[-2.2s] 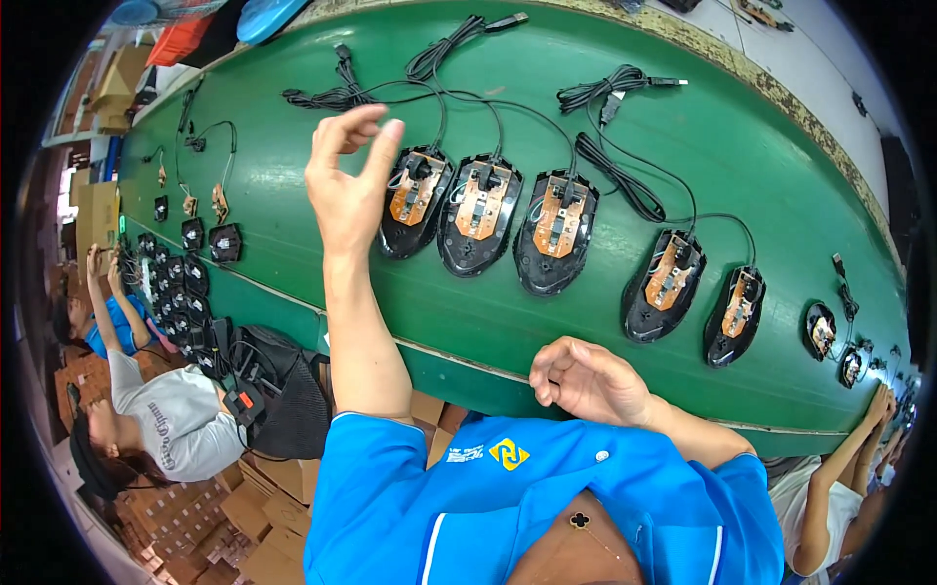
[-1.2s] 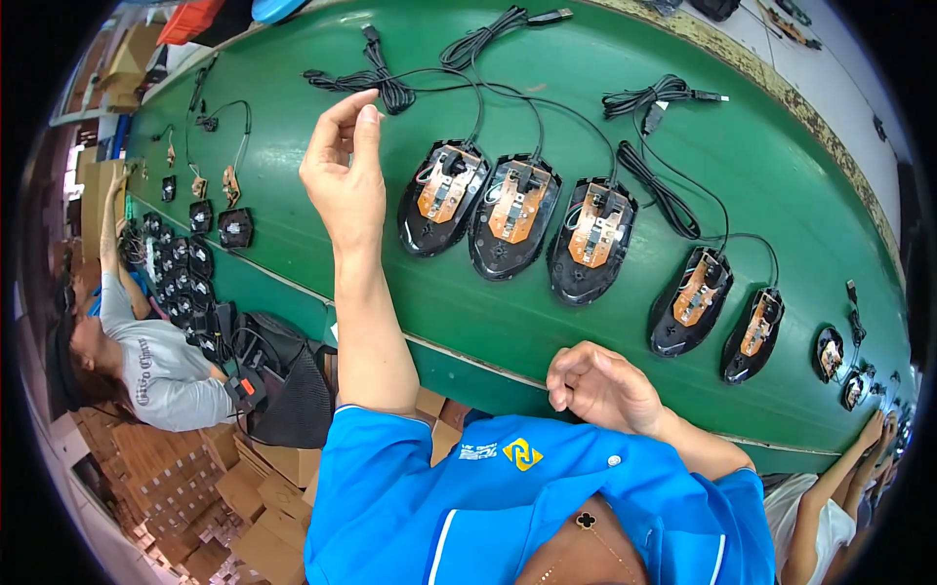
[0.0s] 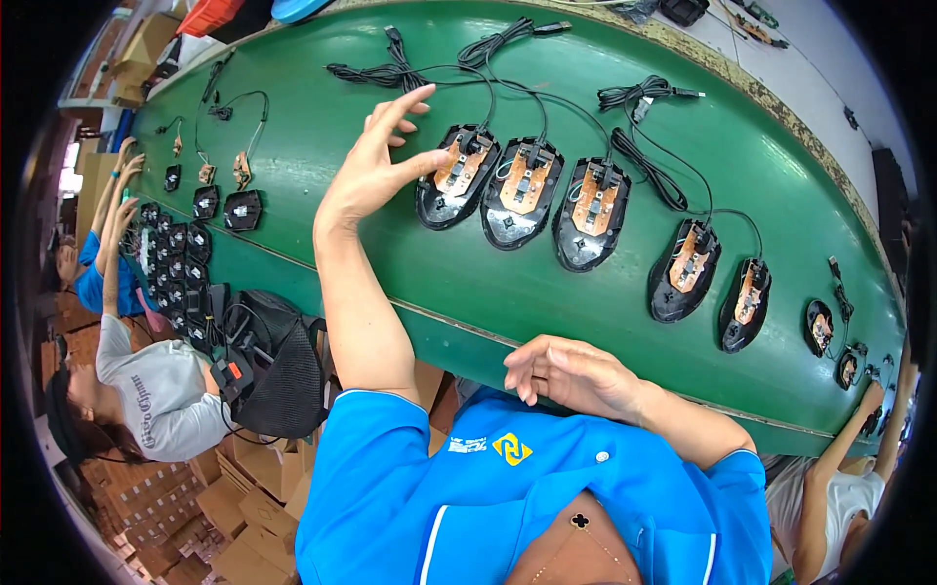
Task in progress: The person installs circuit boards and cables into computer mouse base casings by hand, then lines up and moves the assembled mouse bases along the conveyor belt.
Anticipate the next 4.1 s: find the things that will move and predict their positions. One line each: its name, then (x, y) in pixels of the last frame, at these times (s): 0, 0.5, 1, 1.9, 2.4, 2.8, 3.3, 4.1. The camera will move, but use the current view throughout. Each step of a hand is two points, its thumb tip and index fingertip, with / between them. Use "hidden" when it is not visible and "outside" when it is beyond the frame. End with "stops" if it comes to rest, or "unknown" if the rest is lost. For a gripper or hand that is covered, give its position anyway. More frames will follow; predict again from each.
left hand: (437, 145)/(427, 91) (449, 172)/(448, 104) (444, 168)/(439, 100) (452, 168)/(450, 103) (568, 244)/(579, 223) (581, 232)/(584, 213) (561, 202)/(570, 187) (373, 89)/(384, 77)
right hand: (551, 352)/(504, 363) (547, 344)/(501, 356) (537, 341)/(492, 355) (519, 342)/(475, 352) (508, 342)/(465, 349) (498, 336)/(455, 346) (479, 334)/(436, 344) (469, 329)/(429, 339)

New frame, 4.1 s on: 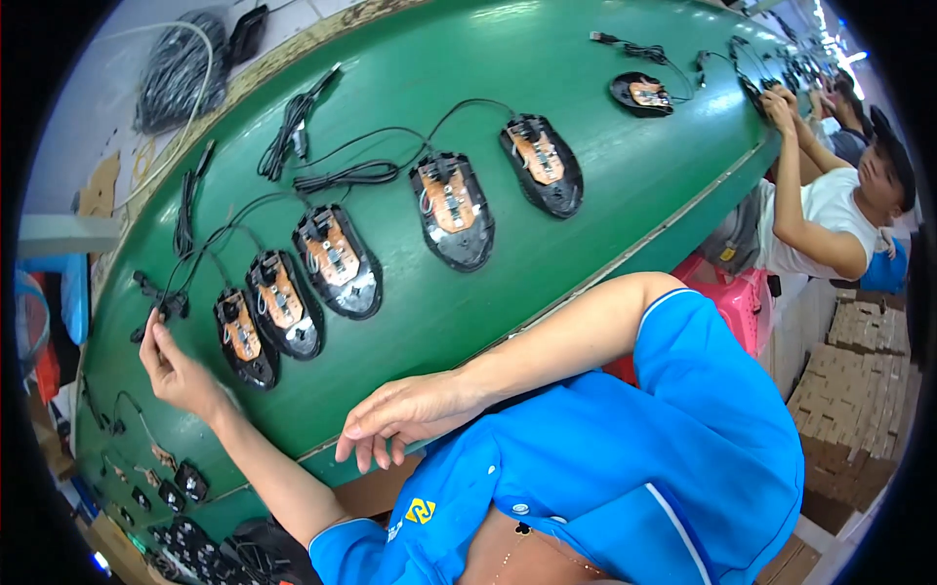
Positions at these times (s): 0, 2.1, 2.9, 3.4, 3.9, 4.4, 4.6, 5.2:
right hand: (349, 430)/(343, 457) (516, 320)/(508, 313) (396, 426)/(348, 428) (384, 421)/(348, 426) (387, 407)/(351, 416) (435, 436)/(380, 441) (429, 420)/(374, 432) (422, 419)/(370, 433)

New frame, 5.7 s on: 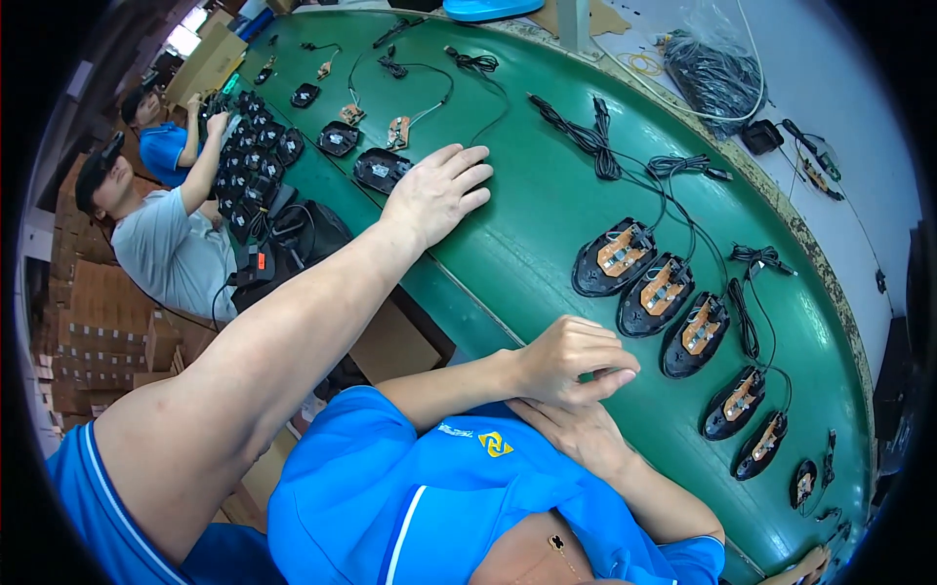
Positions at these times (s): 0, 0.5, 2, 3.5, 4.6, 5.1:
left hand: (625, 375)/(632, 372) (624, 362)/(630, 359) (643, 305)/(645, 303) (632, 292)/(633, 292) (622, 284)/(619, 284) (517, 220)/(513, 200)
right hand: (539, 430)/(511, 395) (532, 425)/(508, 389) (519, 418)/(492, 376) (507, 407)/(482, 365) (498, 399)/(474, 358) (478, 366)/(469, 338)

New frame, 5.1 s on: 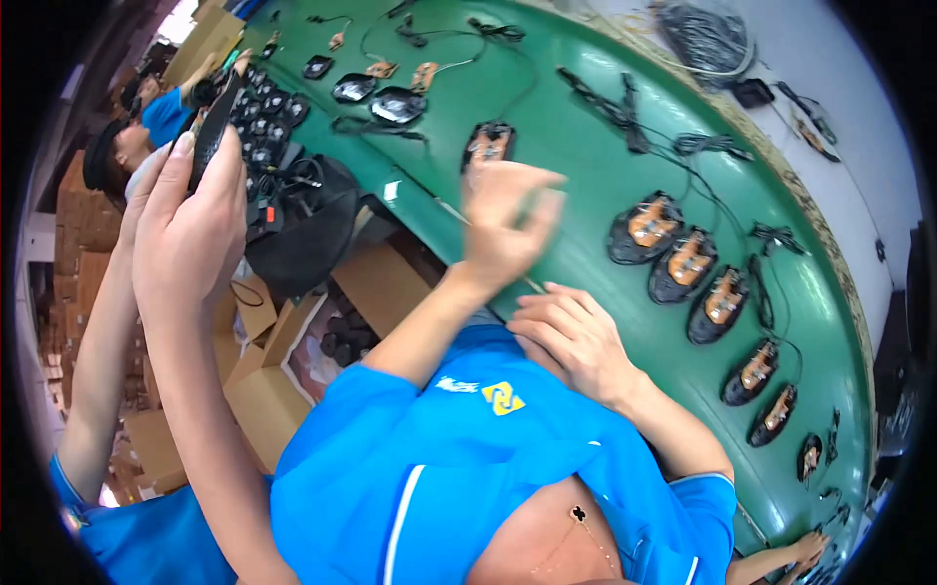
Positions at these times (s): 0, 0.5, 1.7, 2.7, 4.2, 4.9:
black mouse base with circuit board and cable: hidden hidden (201, 214) hidden (808, 183) (808, 183)
black mouse base with circuit board and cable: hidden hidden (239, 107) hidden (832, 237) (831, 225)
left hand: (552, 202)/(550, 183) (440, 200)/(407, 181) (177, 239)/(190, 185) unknown
right hand: (520, 346)/(511, 319) (377, 71)/(380, 101) (205, 82)/(216, 92) unknown

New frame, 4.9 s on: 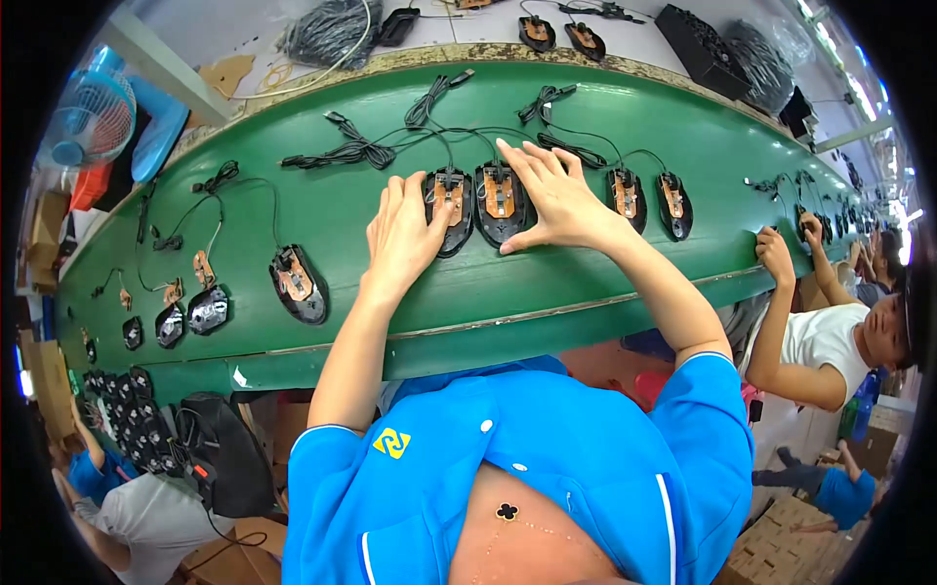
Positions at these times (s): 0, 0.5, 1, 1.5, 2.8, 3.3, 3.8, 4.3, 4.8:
black mouse base with circuit board and cable: (448, 209) (446, 212) (409, 179) outside (464, 40) (471, 34) stops
black mouse base with circuit board and cable: (499, 203) (495, 203) (498, 166) outside (620, 62) (611, 49) stops
left hand: (448, 207)/(415, 178) (449, 197)/(421, 176) (412, 166)/(402, 126) outside (478, 31)/(456, 19) (475, 38)/(468, 18) (279, 306)/(268, 285) (250, 314)/(212, 297) (256, 311)/(205, 285)
right hand: (501, 230)/(499, 152) (485, 207)/(511, 159) (479, 172)/(490, 124) outside (605, 47)/(619, 42) (593, 107)/(576, 77) (372, 269)/(343, 240) (320, 278)/(301, 236) (328, 284)/(294, 250)

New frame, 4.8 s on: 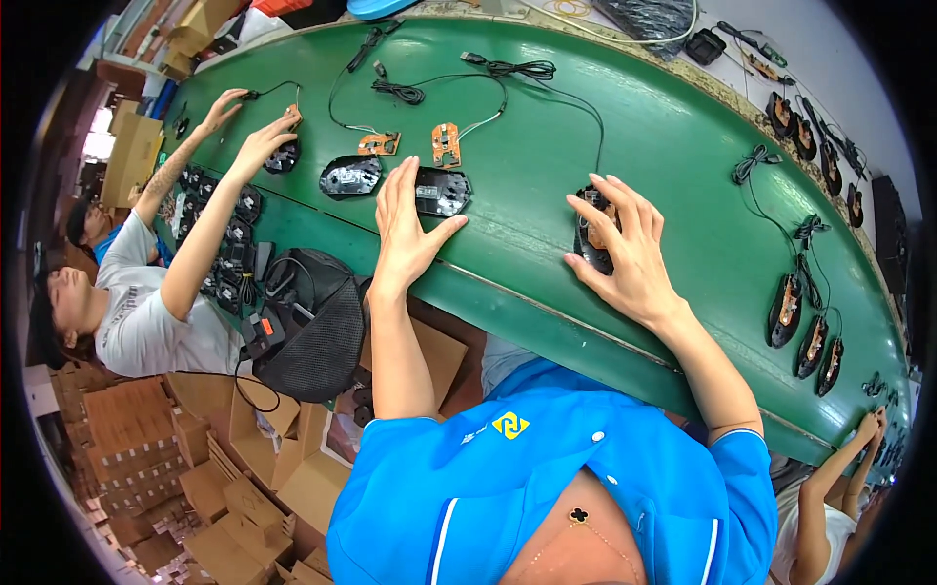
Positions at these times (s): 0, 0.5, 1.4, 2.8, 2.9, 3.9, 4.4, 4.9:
black mouse base with circuit board and cable: (596, 230) (596, 230) (596, 230) (596, 230) (596, 230) (596, 230) (596, 230) (639, 243)
left hand: (459, 221)/(416, 161) (630, 164)/(638, 119) (646, 138)/(658, 122) (622, 253)/(636, 241) (618, 257)/(637, 246) (665, 316)/(694, 299) (573, 235)/(564, 204) (602, 242)/(589, 202)
right hand: (578, 254)/(573, 202) (780, 513)/(785, 517) (857, 413)/(855, 408) (602, 308)/(598, 296) (603, 310)/(599, 298) (650, 314)/(652, 298) (728, 305)/(751, 282) (637, 258)/(658, 229)

